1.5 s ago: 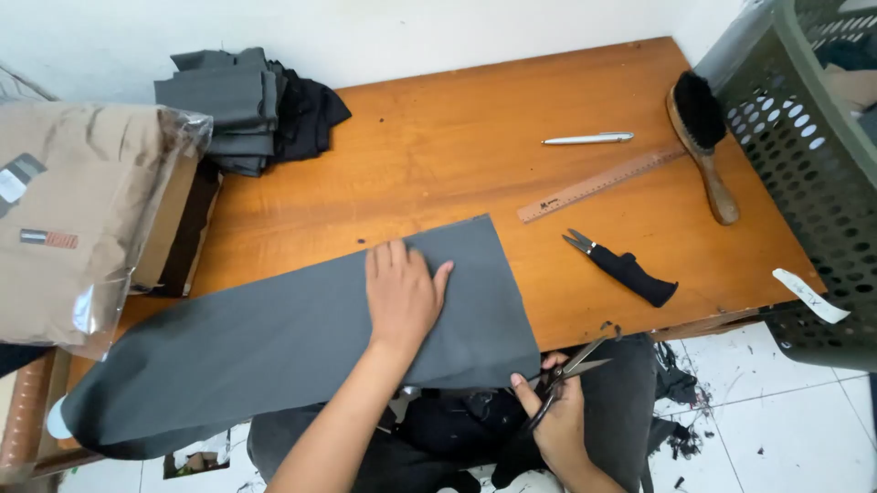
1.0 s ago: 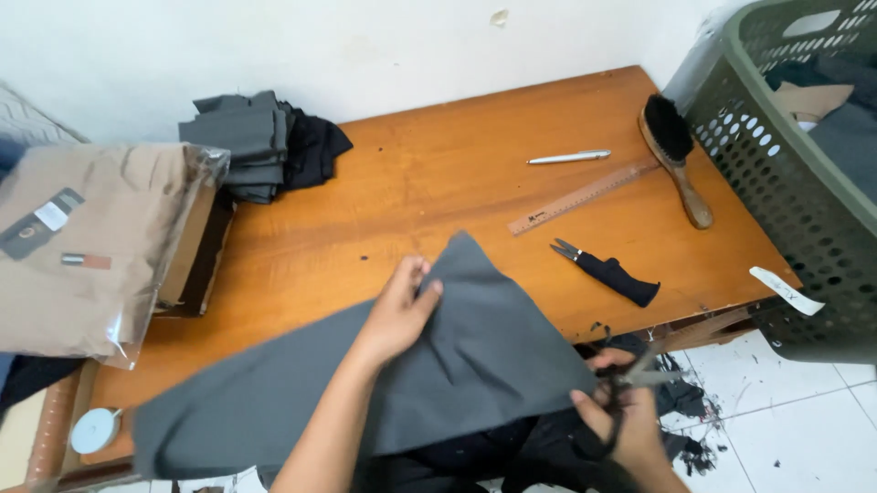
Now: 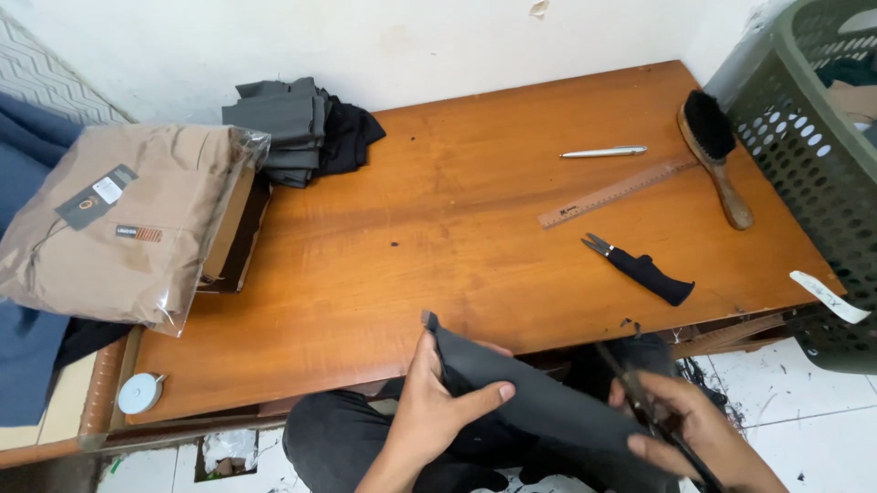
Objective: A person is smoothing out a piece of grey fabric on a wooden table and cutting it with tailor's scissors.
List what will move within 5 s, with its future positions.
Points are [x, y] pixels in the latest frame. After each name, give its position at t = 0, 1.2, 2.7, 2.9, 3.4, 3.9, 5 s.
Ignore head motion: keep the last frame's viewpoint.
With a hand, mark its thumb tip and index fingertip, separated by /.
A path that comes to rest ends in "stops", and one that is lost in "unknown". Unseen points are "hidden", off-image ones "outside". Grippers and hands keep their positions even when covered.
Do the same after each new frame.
grey fabric piece: [548, 408] [527, 408] [522, 409] [521, 411] [514, 410] [517, 411] [521, 422]
black-handled tailor's scissors: [647, 411] [606, 437] [594, 438] [594, 444] [576, 436] [581, 438] [574, 441]
left hand: [510, 384]/[476, 348] [511, 384]/[478, 369] [506, 383]/[474, 369] [503, 386]/[470, 369] [503, 390]/[474, 373] [500, 389]/[472, 374] [510, 400]/[481, 381]
right hand: [624, 433]/[612, 408] [600, 447]/[557, 449] [606, 449]/[558, 445] [560, 437]/[553, 448] [585, 452]/[541, 450] [569, 436]/[558, 455] [562, 439]/[557, 454]

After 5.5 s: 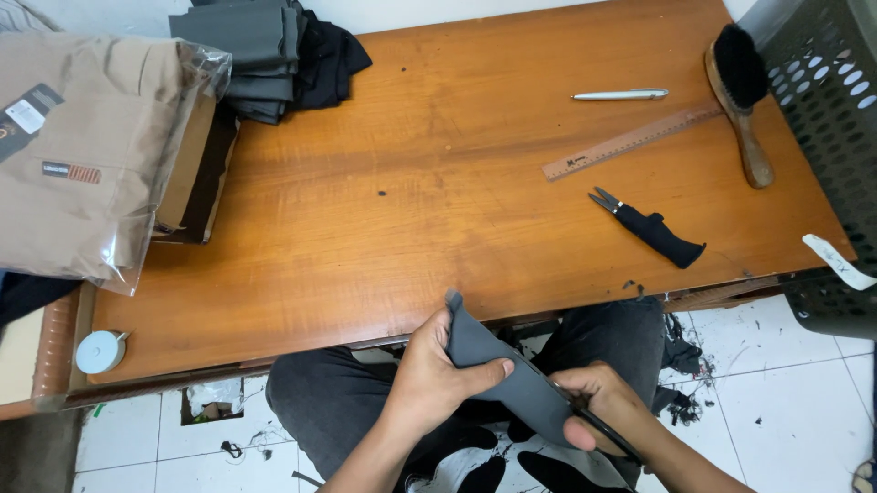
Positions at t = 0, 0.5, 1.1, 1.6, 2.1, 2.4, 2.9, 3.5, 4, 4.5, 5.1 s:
grey fabric piece: [521, 388] [517, 391] [497, 368] stops
black-handled tailor's scissors: [573, 405] [565, 402] [584, 375] [572, 395] [574, 399] [573, 402] stops
left hand: [510, 364]/[479, 343] [505, 354]/[479, 347] [472, 333]/[450, 309] [477, 326]/[452, 322] stops
right hand: [545, 413]/[552, 420] [593, 435]/[542, 419] [550, 407]/[556, 388] [545, 422]/[530, 390] [555, 421]/[527, 396] [558, 424]/[530, 401] [564, 416]/[533, 402] [579, 432]/[541, 409] [587, 434]/[545, 408] [575, 425]/[533, 405] [587, 433]/[548, 409]

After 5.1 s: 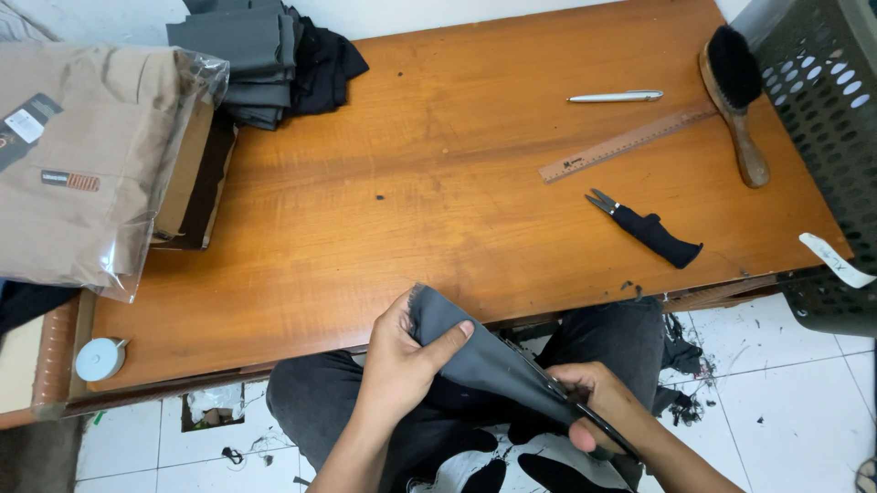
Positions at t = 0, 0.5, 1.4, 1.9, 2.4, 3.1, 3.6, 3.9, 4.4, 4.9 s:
grey fabric piece: [493, 368] [493, 369] [494, 364] [473, 361] [422, 263] [431, 244] [448, 243] [451, 250] [431, 191] [445, 199]
black-handled tailor's scissors: [575, 407] [573, 406] [573, 383] [591, 377] [638, 147] [576, 256] [581, 330] [637, 338] [579, 65] [586, 319]
left hand: [468, 325]/[446, 325] [469, 326]/[443, 328] [470, 323]/[446, 327] [386, 297]/[386, 290] [256, 155]/[238, 150] [395, 206]/[377, 161] [406, 217]/[393, 165] [401, 218]/[384, 166] [339, 170]/[278, 148] [351, 175]/[280, 150]
right hand: [585, 433]/[546, 410] [572, 427]/[530, 406] [566, 396]/[543, 397] [555, 392]/[553, 372] [582, 169]/[605, 149] [538, 273]/[555, 236] [543, 321]/[567, 327] [600, 318]/[639, 325] [563, 85]/[592, 53] [571, 332]/[583, 288]

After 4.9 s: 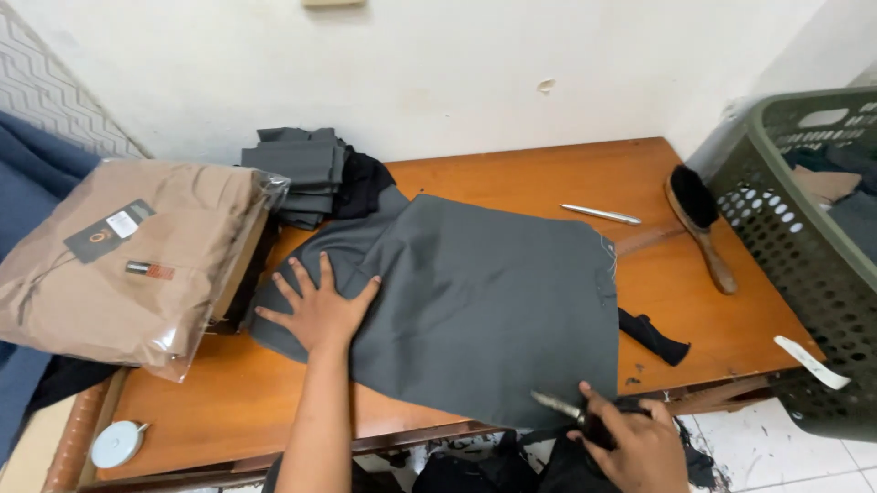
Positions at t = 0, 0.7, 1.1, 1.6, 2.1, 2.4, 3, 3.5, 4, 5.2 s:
grey fabric piece: [459, 301] [462, 313] [455, 313] [449, 309] [449, 309] [446, 309] [464, 321] [486, 299] [479, 299] [515, 301]
black-handled tailor's scissors: [589, 418] [659, 415] [676, 336] [731, 311] [649, 316] [696, 336] [636, 436] [758, 386] [674, 422] [749, 406]
small black thread snips: [648, 336] [648, 336] [656, 333] [705, 311] [716, 319] stops
left hand: [381, 279]/[321, 256] [383, 285]/[324, 254] [379, 280]/[321, 252] [377, 279]/[319, 253] [377, 278]/[321, 254] [376, 278]/[320, 254] [400, 317]/[393, 281] [437, 338]/[416, 283] [427, 341]/[410, 286] [311, 381]/[306, 377]
right hand: [576, 431]/[584, 387] [629, 398]/[651, 408] [617, 344]/[675, 332] [714, 321]/[741, 307] [629, 334]/[657, 316] [683, 347]/[704, 334] [600, 422]/[627, 420] [728, 362]/[755, 378] [651, 404]/[672, 413] [711, 395]/[744, 391]

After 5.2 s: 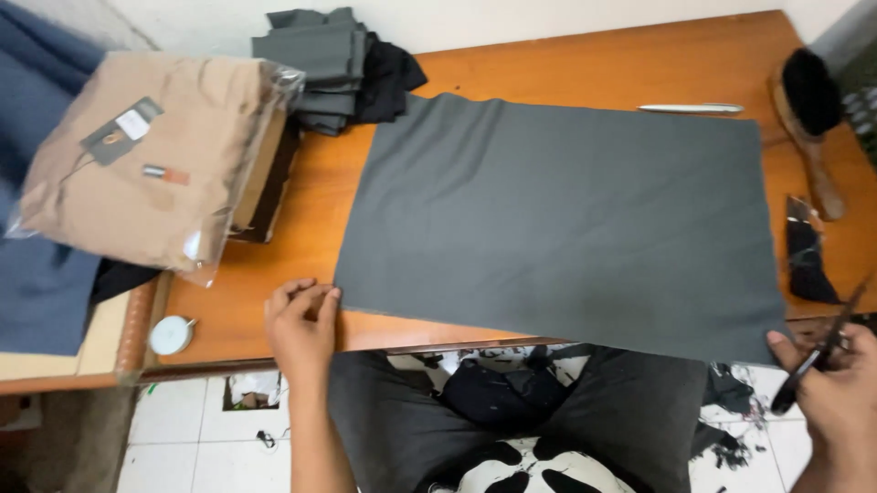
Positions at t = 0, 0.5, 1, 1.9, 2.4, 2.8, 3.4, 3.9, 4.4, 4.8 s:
grey fabric piece: [555, 219] [537, 223] [506, 249] [496, 254] [526, 244] [537, 227] [509, 258] [546, 201] [572, 215] [568, 206]
black-handled tailor's scissors: [822, 349] [802, 268] [791, 326] [810, 348] [792, 382] [651, 403] [598, 429] [653, 440] [676, 435] [680, 395]
left hand: [333, 292]/[328, 287] [303, 319]/[287, 321] [305, 365]/[279, 362] [302, 361]/[279, 359] [440, 294]/[423, 246] [412, 200]/[390, 156] [349, 249]/[345, 228] [651, 53]/[668, 6] [563, 264]/[558, 259] [544, 415]/[542, 393]
right hand: [775, 334]/[819, 333] [761, 259]/[795, 252] [743, 321]/[789, 320] [755, 348]/[789, 343] [742, 376]/[775, 368] [609, 414]/[629, 396] [578, 448]/[559, 409] [642, 409]/[640, 419] [693, 415]/[658, 403] [653, 381]/[673, 381]

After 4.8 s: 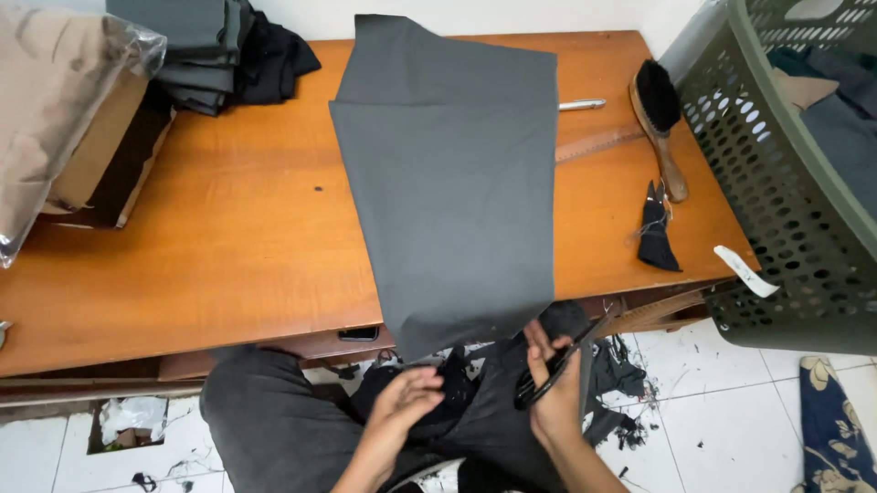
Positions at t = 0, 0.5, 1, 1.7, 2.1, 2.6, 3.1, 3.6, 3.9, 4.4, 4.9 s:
grey fabric piece: [452, 185] [459, 208] [466, 215] [473, 219] [396, 183] [378, 190] [409, 224] [366, 204] [347, 203] [340, 193] [342, 196]
black-handled tailor's scissors: [558, 363] [572, 438] [574, 468] [659, 383] [603, 279] [525, 276] [559, 316] [554, 300] [516, 314] [516, 344] [553, 420]
left hand: [434, 398]/[434, 376] [499, 369]/[489, 342] [542, 387]/[536, 384] [561, 375]/[569, 349] [236, 169]/[315, 148] [139, 291]/[65, 237] [350, 167]/[353, 124] [321, 99]/[303, 65] [314, 104]/[312, 97] [448, 362]/[454, 341] [473, 318]/[486, 336]
right hand: [534, 352]/[553, 351] [553, 451]/[546, 406] [556, 473]/[549, 440] [603, 381]/[633, 366] [552, 304]/[572, 277] [503, 281]/[503, 278] [553, 316]/[546, 318] [512, 319]/[531, 295] [482, 315]/[493, 300] [480, 370]/[488, 331] [541, 400]/[535, 381]

